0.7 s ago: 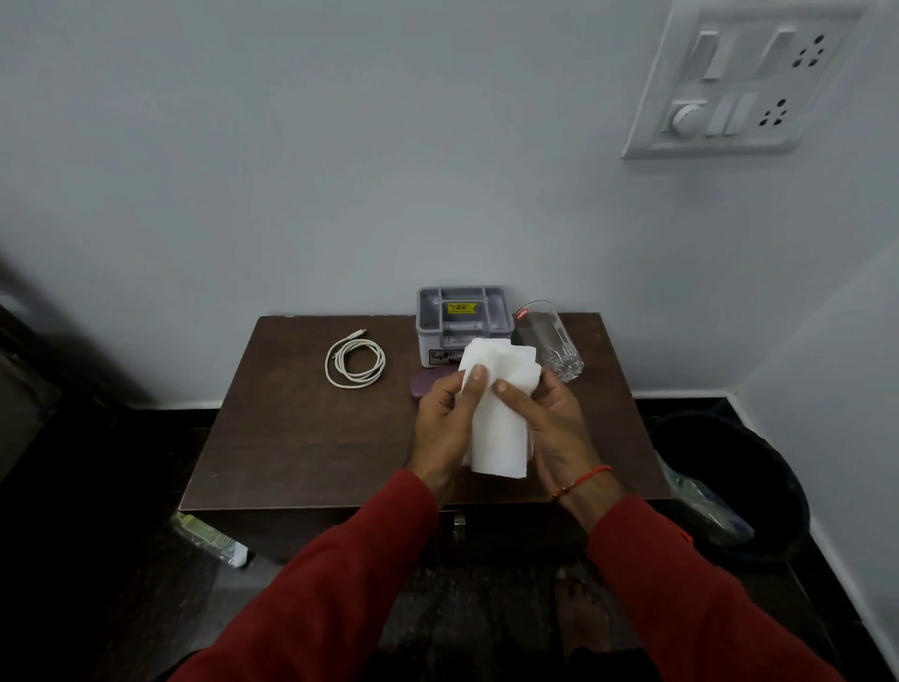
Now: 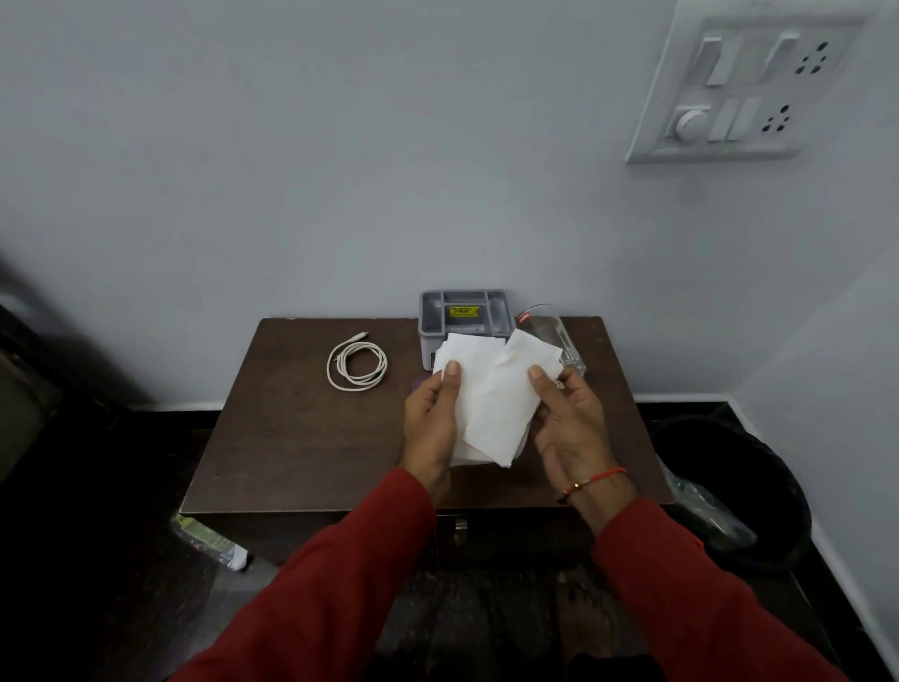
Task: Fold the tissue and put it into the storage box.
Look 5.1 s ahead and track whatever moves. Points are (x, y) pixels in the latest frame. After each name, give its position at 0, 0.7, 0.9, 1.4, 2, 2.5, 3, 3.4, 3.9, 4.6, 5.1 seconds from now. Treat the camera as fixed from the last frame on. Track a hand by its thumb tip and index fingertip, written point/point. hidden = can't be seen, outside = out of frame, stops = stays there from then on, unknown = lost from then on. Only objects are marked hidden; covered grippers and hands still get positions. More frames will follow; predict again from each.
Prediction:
white folded tissue: (508, 398) (524, 308) (523, 304) (509, 313) (507, 309) (495, 303) (419, 294) stops
white folded tissue: (466, 380) (413, 358) (411, 363) (415, 368) (410, 372) (417, 376) (400, 367) (400, 319) (418, 251) (423, 267) (412, 270)
left hand: (457, 366)/(479, 375) (433, 356)/(445, 353) (433, 359)/(443, 355) (447, 364)/(458, 361) (443, 364)/(454, 362) (447, 365)/(457, 363) (447, 360)/(456, 357) (452, 365)/(461, 365) stops
right hand: (527, 373)/(531, 363) (530, 292)/(532, 277) (528, 280)/(520, 275) (495, 297)/(501, 290) (497, 267)/(545, 259) (519, 273)/(523, 269) (440, 321)/(441, 307) (467, 324)/(456, 306) (497, 241)/(484, 239) (500, 249)/(476, 256) (493, 254)/(468, 262)

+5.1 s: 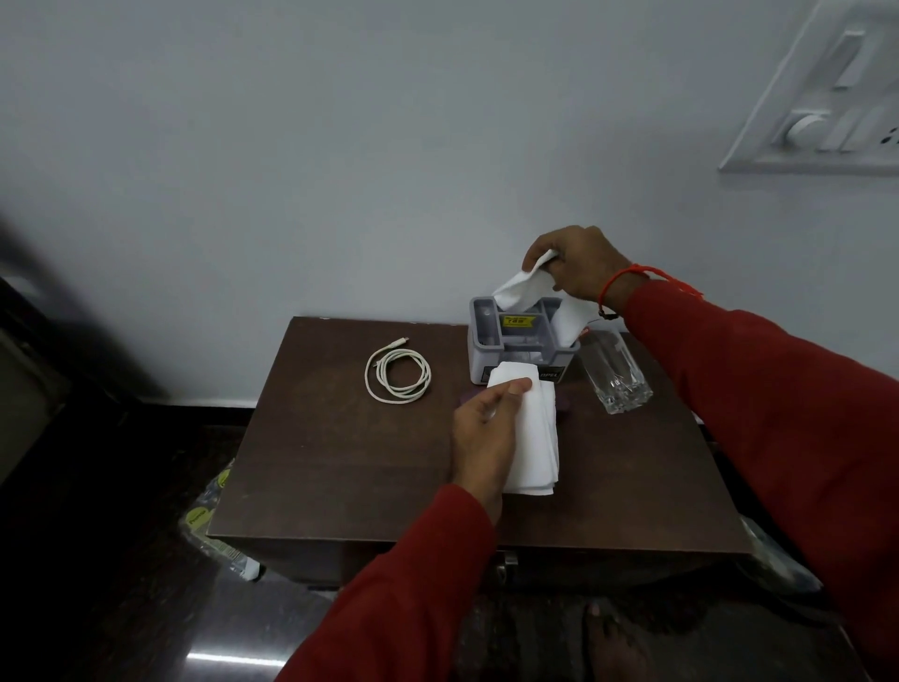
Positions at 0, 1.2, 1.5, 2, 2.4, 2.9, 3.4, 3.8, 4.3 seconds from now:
white folded tissue: (530, 429) (523, 408) (519, 398) (522, 357) (507, 288) (494, 306) (492, 323) (488, 318) (494, 312)
left hand: (522, 382)/(531, 382) (510, 387)/(515, 368) (511, 387)/(486, 377) (505, 383)/(494, 364) (488, 382)/(465, 364) (493, 382)/(475, 364) (491, 381)/(475, 362) (493, 382)/(478, 363) (478, 366)/(471, 351)
right hand: (561, 263)/(531, 269) (513, 298)/(519, 247) (514, 372)/(506, 358) (528, 321)/(510, 319) (536, 255)/(510, 264) (522, 273)/(501, 286) (507, 312)/(488, 327) (504, 304)/(483, 306) (606, 282)/(572, 266)

